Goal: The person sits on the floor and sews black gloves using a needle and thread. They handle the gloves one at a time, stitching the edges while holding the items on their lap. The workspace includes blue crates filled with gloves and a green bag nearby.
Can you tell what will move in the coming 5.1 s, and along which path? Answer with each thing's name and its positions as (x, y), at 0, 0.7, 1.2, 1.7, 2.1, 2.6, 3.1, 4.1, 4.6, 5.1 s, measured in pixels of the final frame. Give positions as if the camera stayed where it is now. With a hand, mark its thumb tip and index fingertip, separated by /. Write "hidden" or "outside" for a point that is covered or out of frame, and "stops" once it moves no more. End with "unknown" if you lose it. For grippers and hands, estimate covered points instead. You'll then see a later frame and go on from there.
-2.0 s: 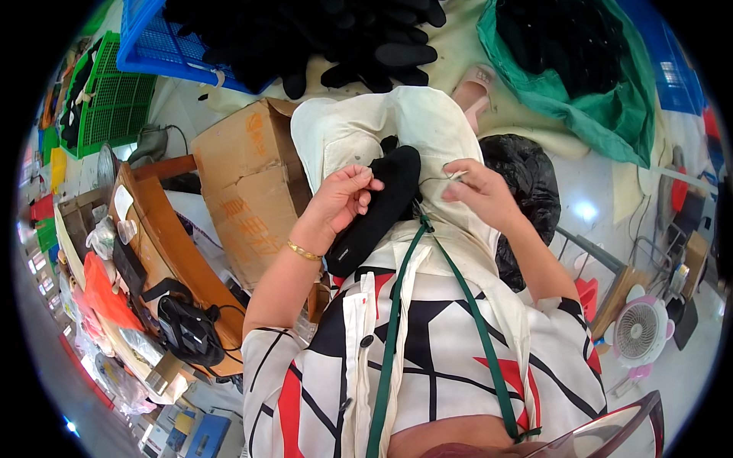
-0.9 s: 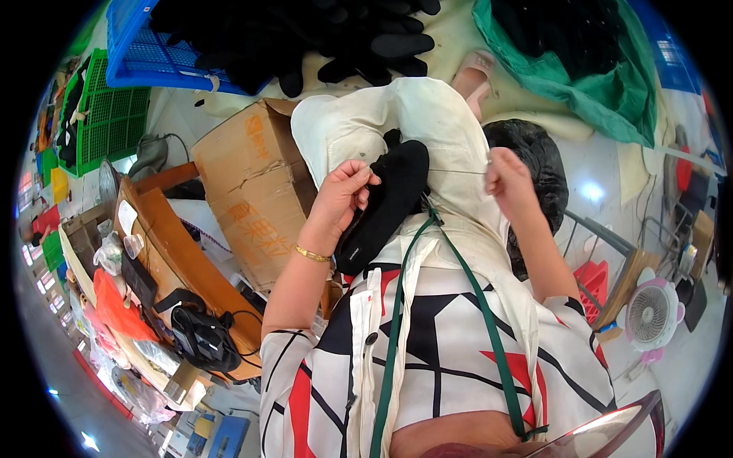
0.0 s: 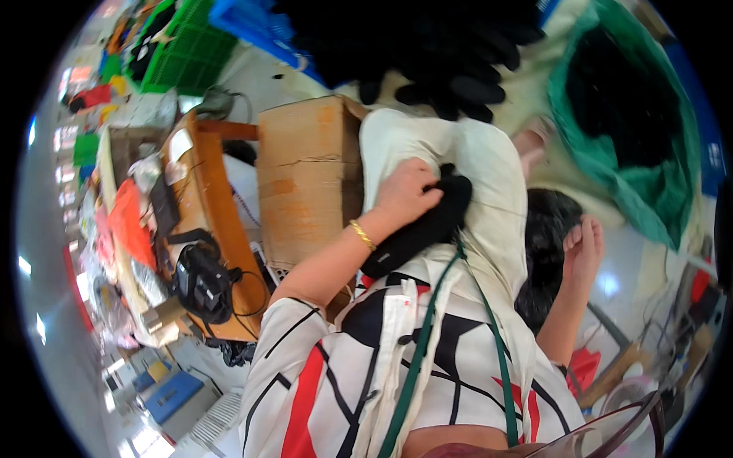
needle with black thread: (573, 232) (570, 352) (488, 224) (435, 195) (518, 195) (558, 213) (576, 206) (477, 183) (469, 223) (466, 183)
metal thread snips: (458, 242) (458, 242) (458, 242) (458, 242) (458, 242) (458, 242) (458, 242) (458, 242) (467, 237) (450, 194)
left hand: (439, 192)/(431, 185) (446, 208)/(437, 209) (425, 201)/(418, 205) (427, 193)/(426, 198) (430, 195)/(428, 200) (439, 207)/(434, 203) (443, 197)/(437, 196) (433, 181)/(432, 183) stops
right hand: (589, 219)/(584, 216) (579, 373)/(570, 368) (489, 228)/(490, 225) (443, 202)/(442, 197) (537, 181)/(530, 180) (579, 202)/(576, 202) (596, 196)/(592, 196) (463, 210)/(473, 208) (474, 245)/(472, 237) (452, 202)/(462, 198)

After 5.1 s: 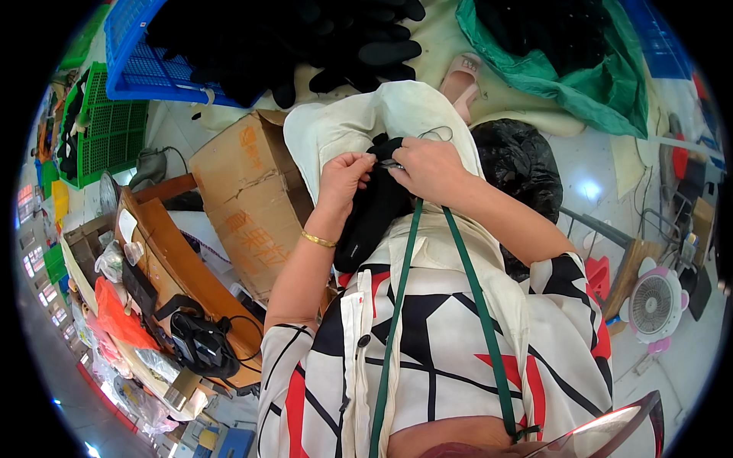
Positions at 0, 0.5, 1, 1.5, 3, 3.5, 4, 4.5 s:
black fabric slipper: (373, 210) (376, 208) (376, 212) (381, 209) (347, 186) hidden hidden hidden
needle with black thread: (403, 147) (399, 142) (419, 162) (535, 117) (381, 134) (550, 47) (445, 128) (422, 147)
metal thread snips: (389, 165) (387, 164) (408, 204) (392, 208) stops
left hand: (372, 156)/(371, 160) (374, 159)/(375, 162) (390, 180)/(389, 179) (391, 190)/(381, 192) (356, 192)/(343, 193) (335, 166)/(336, 156) (344, 135)/(336, 129) (309, 137)/(301, 136)
right hand: (396, 171)/(405, 163) (393, 171)/(402, 164) (419, 185)/(425, 179) (545, 106)/(542, 107) (359, 159)/(369, 147) (589, 46)/(570, 39) (451, 120)/(442, 130) (427, 144)/(423, 148)

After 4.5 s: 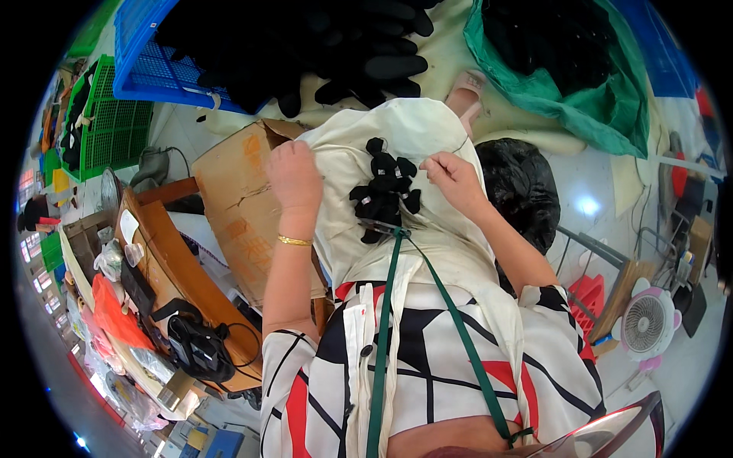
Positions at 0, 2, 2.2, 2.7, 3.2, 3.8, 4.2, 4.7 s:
needle with black thread: (424, 167) (364, 169) (367, 172) (375, 169) (375, 195) (372, 206) (375, 214) (378, 214)
small black bow: hidden (363, 172) (366, 177) (371, 186) (364, 200) (359, 211) (363, 216) (368, 217)
left hand: (313, 152)/(305, 151) (354, 182)/(360, 175) (359, 187)/(364, 183) (361, 195)/(364, 189) (359, 208)/(357, 194) (362, 216)/(360, 202) (367, 224)/(366, 213) (372, 225)/(370, 214)
right hand: (429, 165)/(425, 168) (369, 170)/(365, 164) (370, 180)/(367, 175) (385, 180)/(382, 169) (395, 195)/(384, 193) (398, 204)/(382, 202) (389, 213)/(380, 213) (393, 213)/(382, 215)

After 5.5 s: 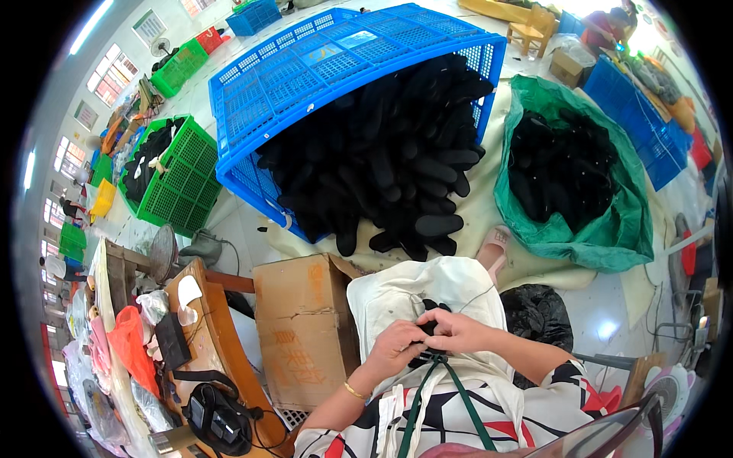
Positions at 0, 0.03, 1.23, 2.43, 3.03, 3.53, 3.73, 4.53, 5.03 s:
black fabric slipper: (439, 224) (439, 224) (439, 224) (439, 224) (435, 223) (365, 267) (377, 300) (393, 321) (389, 327)
needle with black thread: (425, 339) (426, 340) (567, 244) (444, 275) (446, 273) (441, 270) (441, 272) (410, 301) (395, 297)
small black bow: (426, 331) (427, 330) (387, 310) (432, 278) (434, 274) (428, 273) (428, 275) (394, 301) (378, 300)
left hand: (425, 347)/(427, 339) (425, 347)/(427, 339) (387, 310)/(385, 307) (416, 238)/(410, 238) (423, 223)/(421, 225) (377, 284)/(372, 268) (411, 327)/(398, 305) (389, 315)/(384, 322) (392, 325)/(390, 332)
right hand: (429, 342)/(421, 323) (428, 342)/(420, 324) (572, 238)/(569, 240) (443, 286)/(447, 277) (444, 284)/(449, 275) (439, 283)/(443, 276) (438, 284)/(443, 278) (408, 311)/(411, 303) (394, 306)/(398, 301)

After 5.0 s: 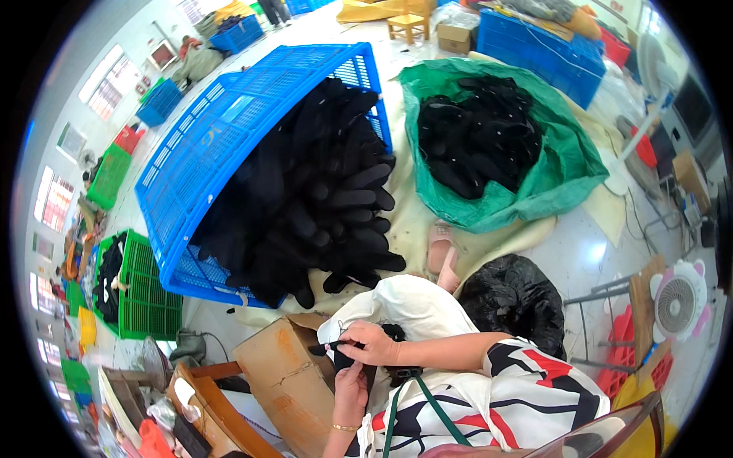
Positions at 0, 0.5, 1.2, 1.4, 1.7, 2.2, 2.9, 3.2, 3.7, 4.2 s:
needle with black thread: (341, 339) (366, 366) (476, 272) (468, 275) (465, 273) (447, 283) (448, 288) (448, 294) stops
small black bow: (328, 347) (364, 367) hidden hidden hidden hidden hidden hidden hidden hidden
left hand: (356, 361)/(357, 368) (350, 356)/(358, 359) (360, 347)/(368, 344) (356, 347)/(367, 345) (353, 350)/(366, 353) (347, 359)/(354, 357) (343, 359)/(350, 354) (345, 359)/(351, 353) (345, 360)/(349, 356) (352, 368)/(352, 365)
right hand: (344, 347)/(346, 341) (370, 368)/(370, 365) (483, 253)/(479, 258) (474, 256)/(472, 260) (472, 251)/(470, 256) (457, 271)/(458, 274) (459, 276)/(457, 281) stops

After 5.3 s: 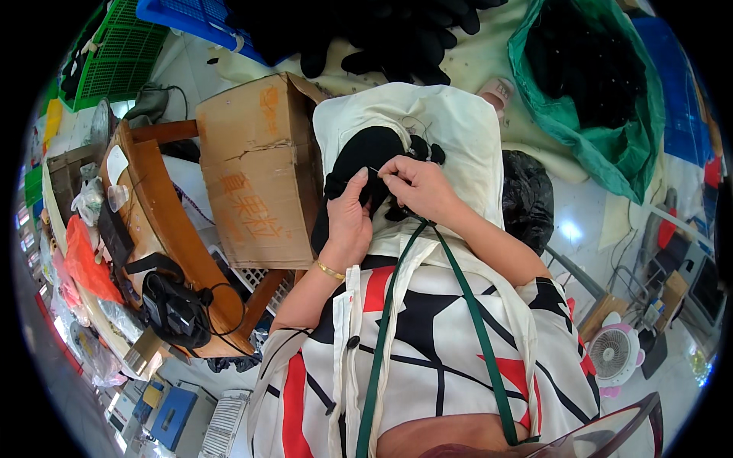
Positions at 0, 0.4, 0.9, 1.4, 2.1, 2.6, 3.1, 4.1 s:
black fabric slipper: (355, 177) (355, 178) (355, 183) (355, 181) (351, 180) (345, 197) (350, 149) (413, 161)
needle with black thread: (374, 171) (373, 171) (376, 176) (376, 174) (375, 170) (378, 174) (413, 175) (549, 166)
small black bow: (341, 184) (341, 185) (347, 190) (343, 185) hidden hidden (383, 172) hidden
left hand: (363, 173)/(355, 166) (362, 170)/(360, 169) (367, 175)/(365, 171) (364, 172)/(361, 169) (366, 175)/(368, 171) (388, 186)/(389, 179) (400, 179)/(383, 177) (421, 201)/(408, 182)
right hand: (387, 179)/(386, 178) (388, 181)/(385, 177) (384, 179)/(383, 180) (388, 183)/(386, 180) (382, 178)/(386, 176) (386, 175)/(388, 168) (433, 144)/(428, 150) (564, 165)/(559, 167)

